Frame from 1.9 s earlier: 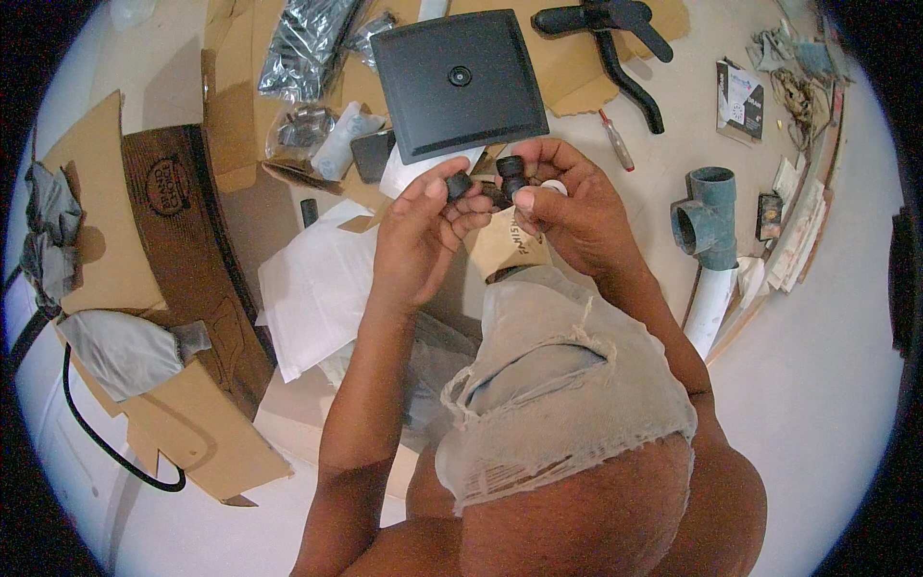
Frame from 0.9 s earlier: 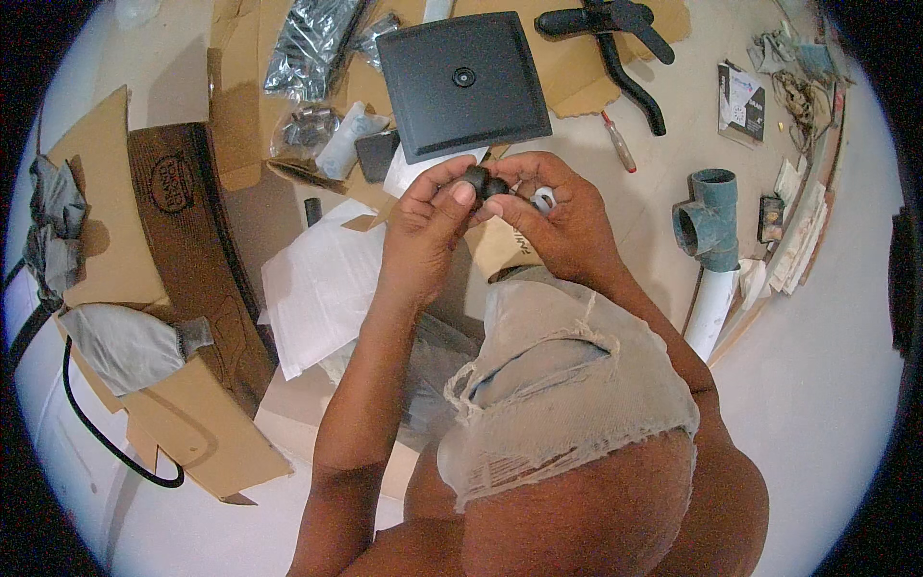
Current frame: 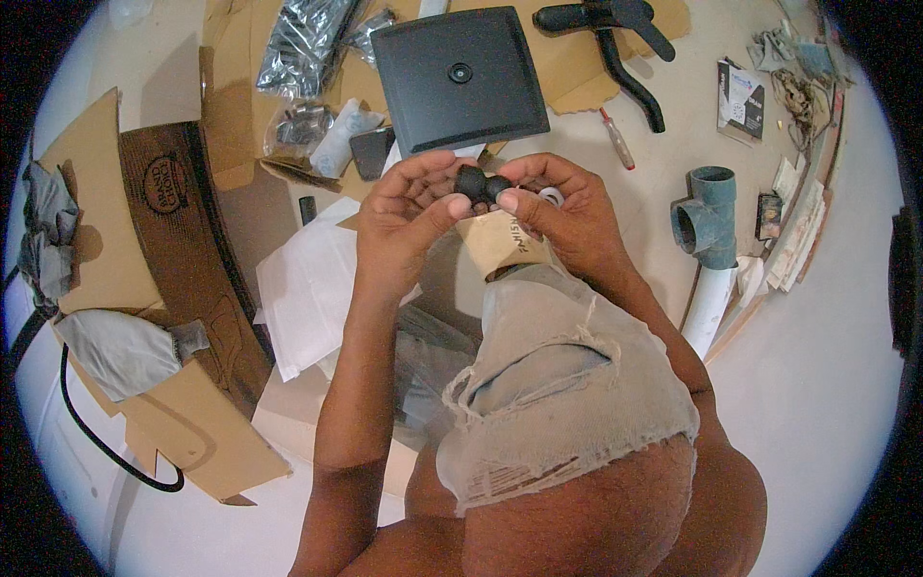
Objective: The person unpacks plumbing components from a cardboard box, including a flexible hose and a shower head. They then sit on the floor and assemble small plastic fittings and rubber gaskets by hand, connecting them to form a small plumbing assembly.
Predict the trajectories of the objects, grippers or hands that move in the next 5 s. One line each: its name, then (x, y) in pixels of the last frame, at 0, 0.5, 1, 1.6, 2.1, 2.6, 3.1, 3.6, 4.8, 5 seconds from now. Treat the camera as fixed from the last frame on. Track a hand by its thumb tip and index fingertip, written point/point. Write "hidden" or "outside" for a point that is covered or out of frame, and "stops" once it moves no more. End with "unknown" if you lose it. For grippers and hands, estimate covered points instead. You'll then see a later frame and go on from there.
black collar nut: (470, 183) (481, 189) (485, 189) (474, 188) (463, 183) (478, 187) (472, 181) (471, 180) (489, 211) (484, 201)
black ball joint connector: (496, 188) (501, 190) (504, 190) (483, 186) (470, 186) (493, 192) (487, 192) (488, 190) (494, 211) (492, 201)
thin white plastic ring: hidden hidden hidden hidden (525, 176) (505, 195) (503, 196) (507, 190) (509, 210) (504, 201)
left hand: (466, 202)/(452, 157) (490, 215)/(473, 169) (486, 216)/(470, 172) (450, 191)/(469, 169) (435, 192)/(461, 162) (476, 206)/(470, 164) (462, 194)/(469, 166) (449, 186)/(469, 172) (466, 219)/(482, 190) (459, 206)/(473, 184)
right hand: (503, 201)/(502, 185) (506, 197)/(494, 181) (510, 200)/(504, 179) (522, 187)/(513, 166) (526, 173)/(516, 166) (512, 187)/(506, 191) (511, 187)/(506, 192) (514, 180)/(512, 182) (514, 229)/(507, 193) (504, 227)/(504, 190)

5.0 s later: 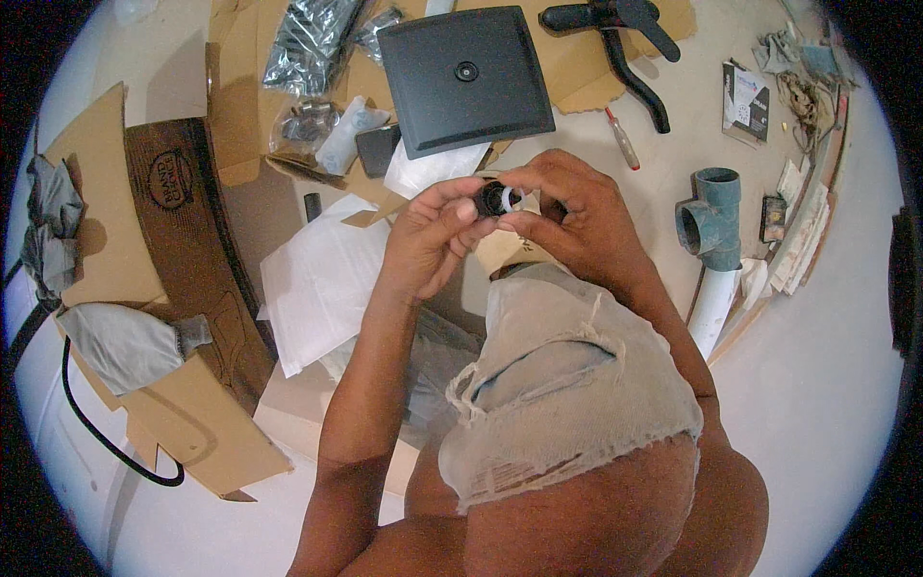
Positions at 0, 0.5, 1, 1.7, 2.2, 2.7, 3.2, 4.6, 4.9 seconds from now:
black collar nut: (489, 199) (492, 199) (492, 198) (492, 195) (491, 195) (506, 200) (511, 206) (498, 205) (499, 201)
thin white plastic ring: (509, 199) (504, 202) (501, 203) (506, 179) (502, 176) (509, 181) (510, 192) (508, 203) (511, 199)
left hand: (465, 203)/(479, 182) (478, 206)/(489, 185) (486, 202)/(497, 181) (475, 193)/(488, 180) (477, 186)/(490, 179) (509, 209)/(506, 181) (511, 205)/(508, 188) (498, 217)/(494, 188) (498, 223)/(492, 184)
right hand: (509, 225)/(510, 188) (504, 226)/(494, 186) (505, 224)/(494, 188) (520, 197)/(515, 171) (523, 192)/(515, 178) (524, 183)/(522, 181) (530, 198)/(526, 190) (523, 217)/(512, 194) (525, 214)/(511, 184)

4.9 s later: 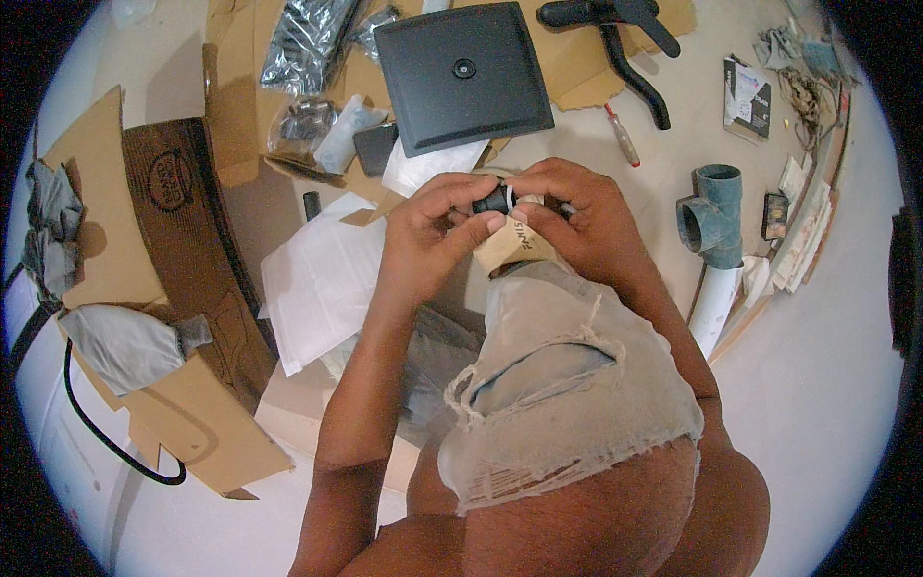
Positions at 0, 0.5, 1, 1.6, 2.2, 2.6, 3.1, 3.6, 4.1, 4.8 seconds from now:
black collar nut: (498, 199) (506, 192) (404, 227) outside (307, 570) (339, 437) (378, 441) (369, 452) hidden hidden
black ball joint connector: (482, 205) (485, 201) (354, 259) outside (271, 524) (256, 416) (334, 427) (318, 447) (336, 469) (336, 503)
thin white plastic ring: (509, 198) (522, 187) (451, 189) outside outside (330, 508) (341, 507) (330, 546) (342, 510) (344, 504)
pale gray gasket: (568, 208) hidden hidden outside outside hidden hidden hidden outside hidden
left hand: (497, 221)/(491, 182) (491, 226)/(481, 179) (408, 307)/(321, 237) outside (273, 538)/(238, 491) (240, 426)/(255, 396) (295, 439)/(334, 398) (283, 460)/(278, 396) (279, 504)/(330, 401) (284, 510)/(267, 434)
right hand: (523, 212)/(509, 182) (527, 210)/(510, 174) (449, 263)/(390, 160) outside outside/(269, 569) (370, 509)/(260, 508) (383, 510)/(320, 515) (367, 549)/(301, 542) (369, 552)/(303, 520) (350, 549)/(292, 501)

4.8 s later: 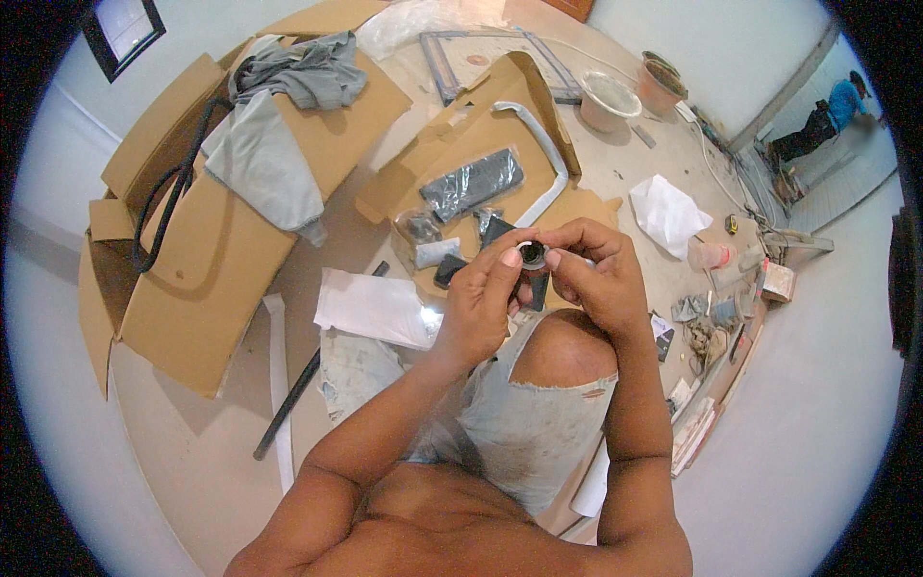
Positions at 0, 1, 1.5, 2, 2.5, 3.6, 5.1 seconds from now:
black collar nut: hidden hidden hidden (480, 287) (496, 298) hidden (509, 269)
black ball joint connector: (532, 258) (523, 270) (530, 267) (529, 269) (525, 255) (524, 261) (514, 239)
left hand: (513, 249)/(534, 233) (506, 262)/(522, 247) (521, 283)/(519, 248) (523, 288)/(519, 261) (494, 253)/(523, 275) (498, 259)/(523, 281) (494, 221)/(524, 220)
right hand: (548, 254)/(540, 239) (538, 262)/(537, 257) (546, 259)/(541, 249) (540, 287)/(537, 258) (537, 292)/(530, 242) (531, 281)/(540, 266) (525, 293)/(529, 273)

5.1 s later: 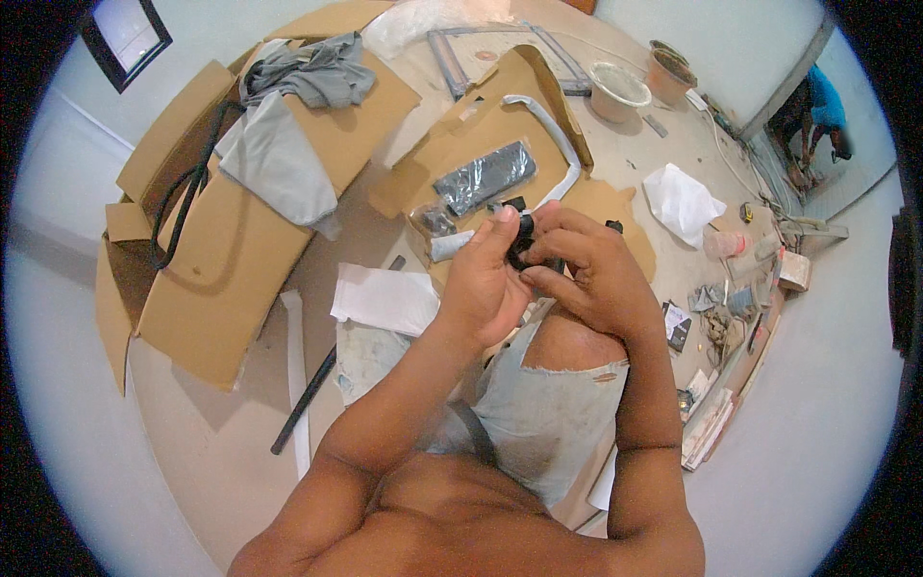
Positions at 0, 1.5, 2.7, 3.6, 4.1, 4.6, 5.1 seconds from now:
black collar nut: (519, 254) (544, 247) (549, 241) (543, 243) (542, 248) (536, 247) (528, 247)
black ball joint connector: (524, 225) (522, 254) (534, 228) (526, 245) (523, 243) (517, 247) (503, 244)
thin white plastic ring: hidden (532, 251) (540, 234) (533, 245) hidden hidden hidden
left hand: (502, 208)/(532, 206) (522, 274)/(520, 239) (530, 242)/(528, 220) (518, 263)/(523, 228) (516, 256)/(515, 234) (512, 257)/(514, 241) (495, 238)/(502, 226)
right hand: (535, 277)/(538, 258) (552, 269)/(548, 231) (547, 261)/(552, 227) (549, 263)/(544, 228) (550, 269)/(543, 233) (545, 268)/(541, 231) (528, 270)/(532, 235)

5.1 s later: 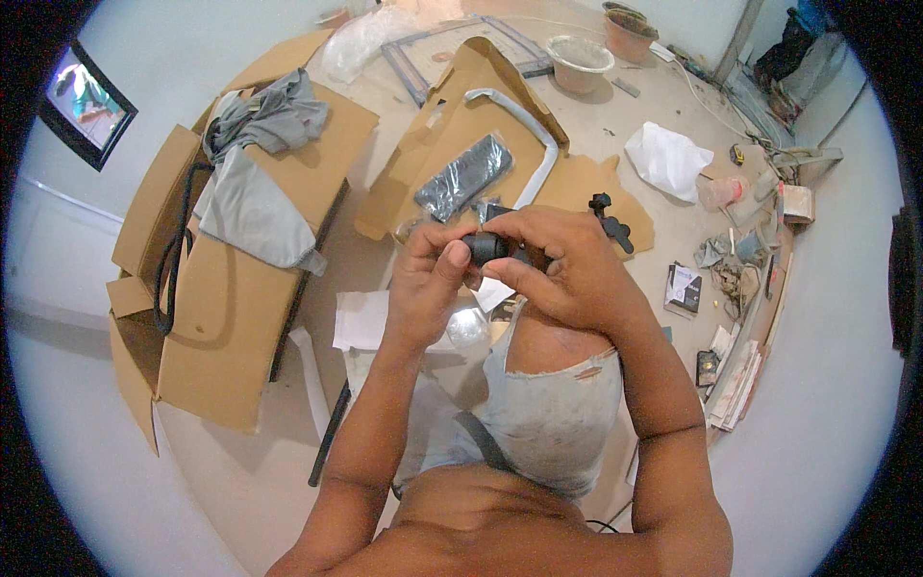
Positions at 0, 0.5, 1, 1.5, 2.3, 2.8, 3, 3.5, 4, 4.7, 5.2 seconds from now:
black collar nut: (490, 248) (485, 238) (497, 234) (491, 244) (479, 245) (480, 248) (483, 251) (480, 256) (477, 259) (456, 278) hidden
black ball joint connector: (470, 250) (471, 238) (475, 237) (470, 220) (513, 235) (503, 243) (508, 245) (509, 244) (513, 249) (518, 207) (510, 322)
thin white plastic ring: hidden hidden (477, 235) (459, 224) (502, 236) (494, 245) (500, 249) (500, 245) (503, 249) (518, 207) (507, 323)
left hand: (459, 246)/(467, 231) (454, 232)/(470, 222) (464, 242)/(475, 220) (440, 224)/(469, 210) (473, 257)/(475, 224) (490, 270)/(481, 230) (492, 271)/(481, 230) (468, 246)/(486, 230) (506, 254)/(506, 242) (471, 289)/(476, 266) (473, 309)/(473, 316)
right hand: (494, 273)/(493, 235) (496, 255)/(490, 213) (506, 261)/(509, 222) (505, 259)/(508, 222) (525, 254)/(518, 223) (516, 262)/(507, 230) (516, 265)/(508, 231) (513, 261)/(513, 234) (515, 262)/(518, 243) (532, 216)/(523, 204) (516, 318)/(510, 320)

